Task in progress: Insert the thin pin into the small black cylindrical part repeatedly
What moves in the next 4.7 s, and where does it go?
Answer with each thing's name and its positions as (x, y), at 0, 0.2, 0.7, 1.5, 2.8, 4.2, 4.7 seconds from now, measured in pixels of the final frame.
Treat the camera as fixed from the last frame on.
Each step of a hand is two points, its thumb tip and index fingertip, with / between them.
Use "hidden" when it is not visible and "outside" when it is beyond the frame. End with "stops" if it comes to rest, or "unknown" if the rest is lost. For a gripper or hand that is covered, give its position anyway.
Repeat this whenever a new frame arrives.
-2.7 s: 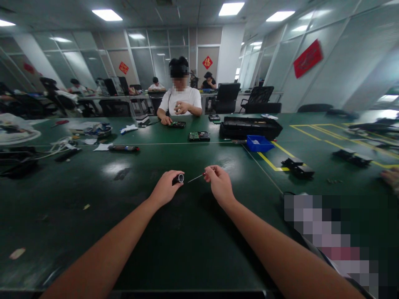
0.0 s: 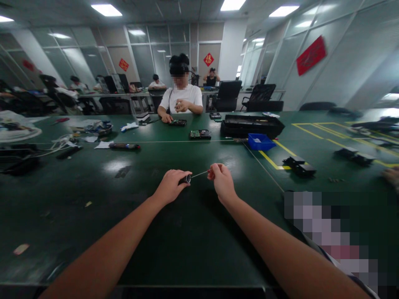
black cylindrical part with silver rim: (186, 179) (186, 178) (184, 177) (186, 177) (188, 179) (178, 168) (194, 181)
left hand: (189, 184)/(193, 174) (189, 183)/(192, 173) (188, 182)/(190, 171) (189, 181)/(193, 171) (192, 185)/(195, 174) (185, 168)/(185, 165) (201, 187)/(198, 179)

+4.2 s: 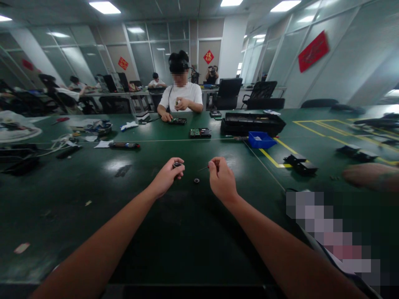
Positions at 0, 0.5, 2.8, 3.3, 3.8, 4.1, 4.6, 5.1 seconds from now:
thin metal pin tool with red handle: (207, 168) (207, 167) (204, 169) (204, 169) (204, 169) (204, 168) (203, 169) (200, 174)
black cylindrical part with silver rim: (178, 167) (194, 179) hidden hidden hidden hidden hidden hidden
black cylindrical part with silver rim: hidden hidden hidden hidden (33, 182) (92, 167) (168, 167) (182, 179)
left hand: (185, 166)/(184, 163) (200, 185)/(198, 178) unknown
right hand: (211, 162)/(209, 163) (213, 161)/(211, 162) (209, 163)/(207, 165) (209, 163)/(207, 166) (209, 163)/(207, 165) (209, 163)/(207, 165) (207, 165)/(206, 166) (202, 166)/(203, 171)

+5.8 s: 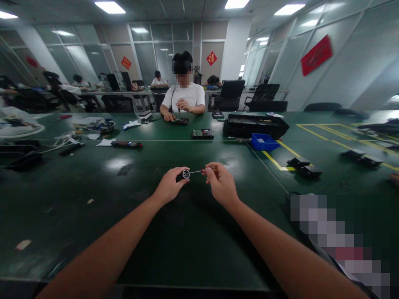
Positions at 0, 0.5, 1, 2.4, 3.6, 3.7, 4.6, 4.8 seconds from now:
right hand: (207, 169)/(205, 168) (204, 167)/(211, 183) (203, 173)/(203, 174) (206, 169)/(202, 169) (206, 168)/(203, 172) (207, 167)/(202, 173) (207, 167)/(205, 167) (213, 163)/(208, 166)

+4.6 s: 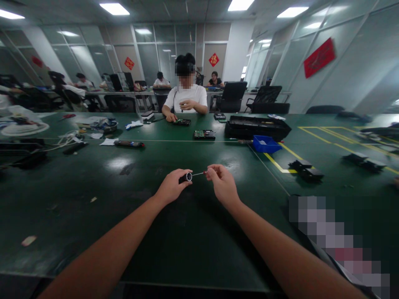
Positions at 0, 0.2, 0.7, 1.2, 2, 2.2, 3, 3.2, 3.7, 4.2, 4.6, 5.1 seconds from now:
right hand: (209, 168)/(207, 168) (215, 164)/(210, 167) (214, 165)/(211, 168) (208, 168)/(206, 171) (210, 169)/(206, 168) (211, 167)/(207, 173) (218, 163)/(214, 167) (213, 166)/(210, 168) (212, 166)/(210, 169) (213, 166)/(209, 168) (217, 165)/(214, 167) (218, 164)/(215, 165)

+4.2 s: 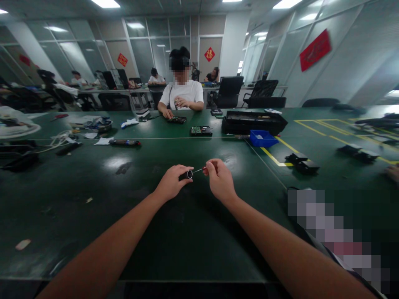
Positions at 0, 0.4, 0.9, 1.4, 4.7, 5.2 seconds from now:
black cylindrical part with silver rim: (188, 174) (188, 176) (182, 168) (181, 170) hidden hidden
left hand: (191, 179)/(194, 168) (192, 181)/(194, 170) (187, 171)/(186, 162) (188, 170)/(189, 171) unknown

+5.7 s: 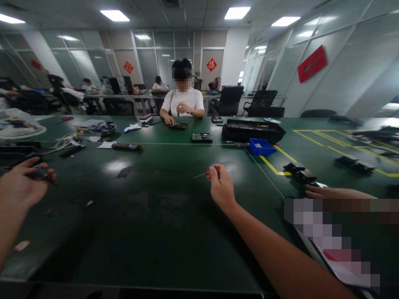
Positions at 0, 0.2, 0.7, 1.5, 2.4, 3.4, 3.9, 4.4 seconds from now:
thin metal pin tool with red handle: (204, 174) (204, 174) (205, 173) (199, 174) (199, 176) (198, 179) (198, 179) (200, 175)
black cylindrical part with silver rim: (40, 174) (83, 164) (172, 171) (181, 179) stops
left hand: (51, 168)/(48, 160) (85, 160)/(85, 150) (175, 172)/(179, 161) (184, 183)/(187, 174) stops
right hand: (212, 167)/(209, 169) (212, 167)/(208, 169) (212, 167)/(209, 169) (207, 169)/(205, 169) (204, 171)/(203, 176) (197, 181)/(196, 176) (200, 178)/(197, 171) (206, 170)/(203, 172)

